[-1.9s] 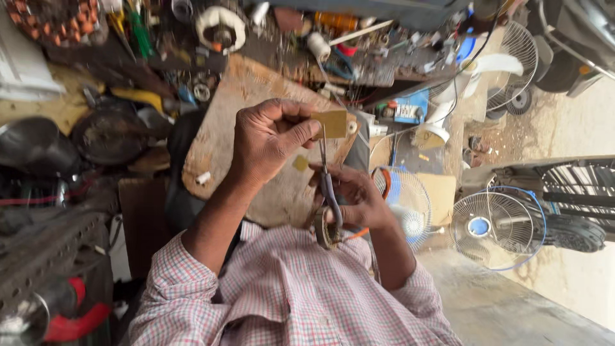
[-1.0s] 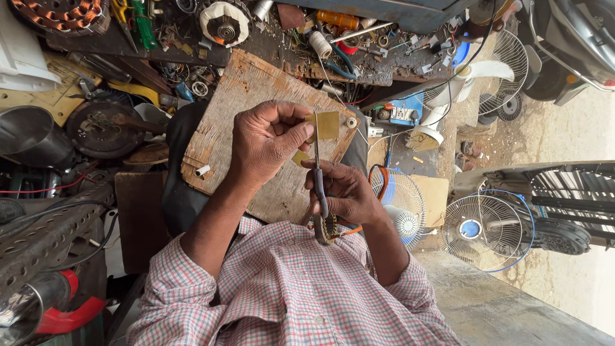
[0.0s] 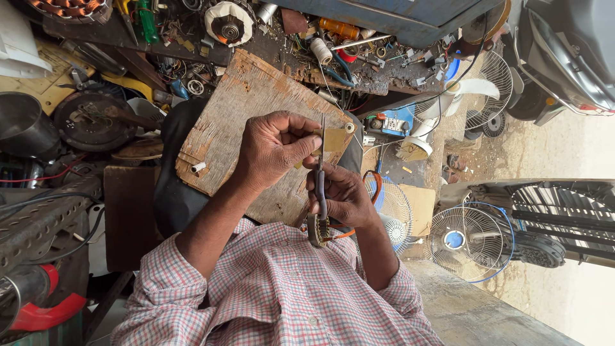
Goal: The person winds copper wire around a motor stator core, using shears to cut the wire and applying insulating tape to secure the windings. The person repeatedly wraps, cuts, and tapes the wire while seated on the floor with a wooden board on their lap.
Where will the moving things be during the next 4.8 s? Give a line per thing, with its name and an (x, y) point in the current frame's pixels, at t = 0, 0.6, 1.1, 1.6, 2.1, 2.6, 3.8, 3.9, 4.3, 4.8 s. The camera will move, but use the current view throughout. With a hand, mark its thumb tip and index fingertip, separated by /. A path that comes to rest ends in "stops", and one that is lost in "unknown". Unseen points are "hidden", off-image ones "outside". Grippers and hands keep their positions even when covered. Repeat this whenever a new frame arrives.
grey-handled scissors: (320, 178) (316, 185) (334, 201) (336, 208) (335, 207) (332, 200) (328, 177) (328, 161) (352, 169) (352, 169)
small olive insulation paper strip: (316, 140) (310, 140) (311, 154) (312, 157) (313, 159) (311, 166) (282, 157) (285, 160) hidden hidden
olive insulation paper with black print: (334, 139) (304, 178) stops
left hand: (316, 140)/(316, 131) (310, 137)/(313, 127) (306, 142)/(305, 117) (306, 146)/(300, 115) (303, 147)/(292, 108) (300, 154)/(291, 119) (282, 161)/(284, 142) (283, 163)/(287, 149) (307, 182)/(312, 182) (302, 185)/(303, 179)
right hand: (314, 210)/(308, 163) (317, 221)/(306, 173) (349, 241)/(319, 203) (349, 244)/(321, 209) (349, 244)/(319, 211) (346, 234)/(315, 205) (321, 201)/(318, 177) (324, 187)/(328, 161) (320, 187)/(316, 174) (316, 189)/(318, 177)

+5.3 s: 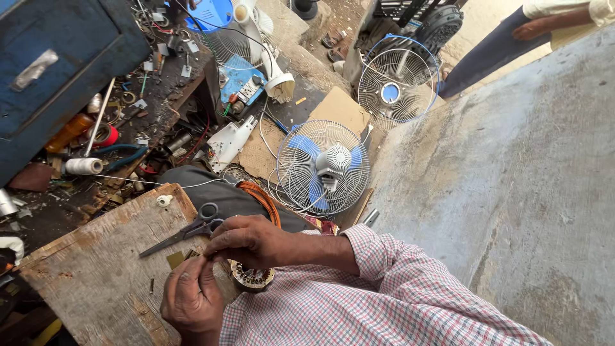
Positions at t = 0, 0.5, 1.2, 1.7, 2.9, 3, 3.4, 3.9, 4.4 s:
motor stator with copper wire coil: (252, 274) (252, 274) (255, 270) (265, 273) (265, 272) (266, 272) (264, 271) (263, 270) (263, 264)
left hand: (208, 259)/(200, 258) (216, 260)/(208, 259) (280, 296)/(238, 257) (284, 294)/(248, 253) (282, 291)/(247, 248) (282, 291)/(248, 248) (282, 292)/(245, 247) (282, 289)/(246, 247) (277, 290)/(245, 241)
right hand: (219, 261)/(207, 251) (227, 261)/(218, 252) (272, 248)/(266, 239) (284, 258)/(279, 248) (285, 260)/(278, 254) (286, 263)/(277, 257) (285, 264)/(275, 256) (278, 266)/(273, 253) (285, 263)/(273, 252)

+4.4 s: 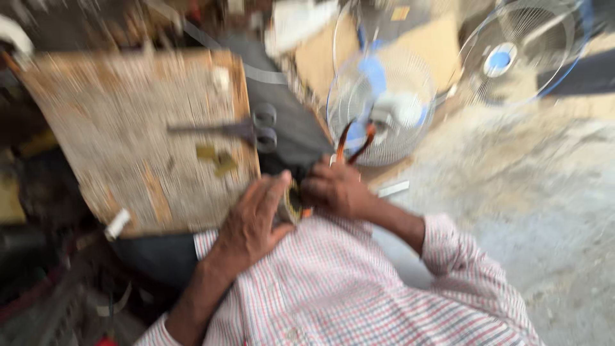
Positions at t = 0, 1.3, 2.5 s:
motor stator with copper wire coil: (291, 202) (309, 202) (318, 216)
left hand: (292, 230)/(287, 173) (295, 194)/(294, 190) (304, 204)/(295, 205)
right hand: (308, 205)/(302, 189) (315, 193)/(301, 174) (321, 209)/(310, 185)

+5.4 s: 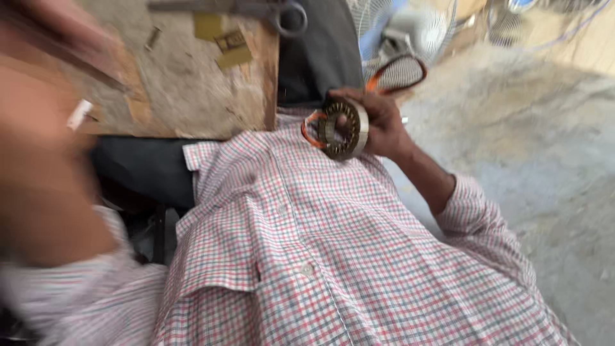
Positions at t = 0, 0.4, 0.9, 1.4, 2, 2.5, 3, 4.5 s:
motor stator with copper wire coil: (343, 128) (348, 139) (342, 137) (342, 136) (339, 137) (329, 123) (334, 106) (333, 102)
right hand: (339, 122)/(335, 96) (336, 138)/(327, 111) (331, 140)/(324, 110) (331, 137)/(322, 110) (331, 141)/(323, 110) (327, 123)/(323, 90) (329, 113)/(322, 79) (343, 84)/(340, 86)

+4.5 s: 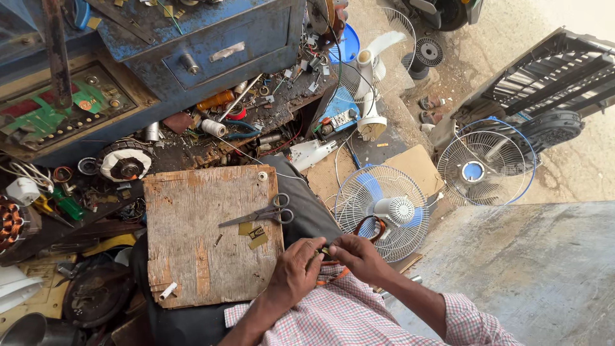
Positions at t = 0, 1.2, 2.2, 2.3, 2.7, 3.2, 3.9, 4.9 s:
motor stator with copper wire coil: (325, 263) (324, 275) (327, 276) (325, 269) (316, 276) stops
left hand: (322, 257)/(322, 237) (321, 259)/(322, 247) (321, 265)/(319, 256) (323, 265)/(318, 252) (314, 254)/(311, 237) stops
right hand: (331, 251)/(330, 254) (328, 262)/(324, 261) (332, 269)/(331, 258) (335, 263)/(334, 256) (328, 283)/(328, 272) (329, 284)/(326, 272) (323, 283)/(320, 272) (322, 277)/(324, 265)

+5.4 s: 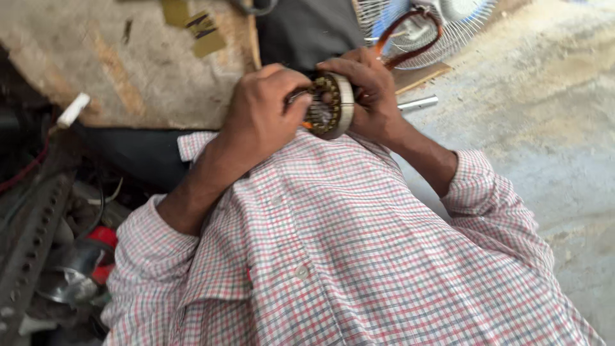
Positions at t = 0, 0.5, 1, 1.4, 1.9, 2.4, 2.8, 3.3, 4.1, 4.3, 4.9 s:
motor stator with copper wire coil: (329, 105) (332, 102) (327, 102) (344, 59) (330, 20) (333, 17) (332, 20) (328, 28) stops
left hand: (306, 94)/(305, 81) (309, 92)/(299, 96) (296, 82)/(296, 57) (298, 104)/(314, 84) (290, 50)/(286, 49) (295, 110)/(279, 82) (266, 66)/(264, 62) (300, 64)/(297, 34) (266, 45)/(262, 37) (305, 73)/(280, 13) (201, 20)/(201, 7)
right hand: (323, 97)/(324, 68) (325, 99)/(325, 69) (327, 91)/(328, 62) (329, 51)/(316, 13) outside (325, 16)/outside (323, 13)/outside (320, 9)/outside (321, 20)/outside (322, 20)/outside (321, 19)/outside

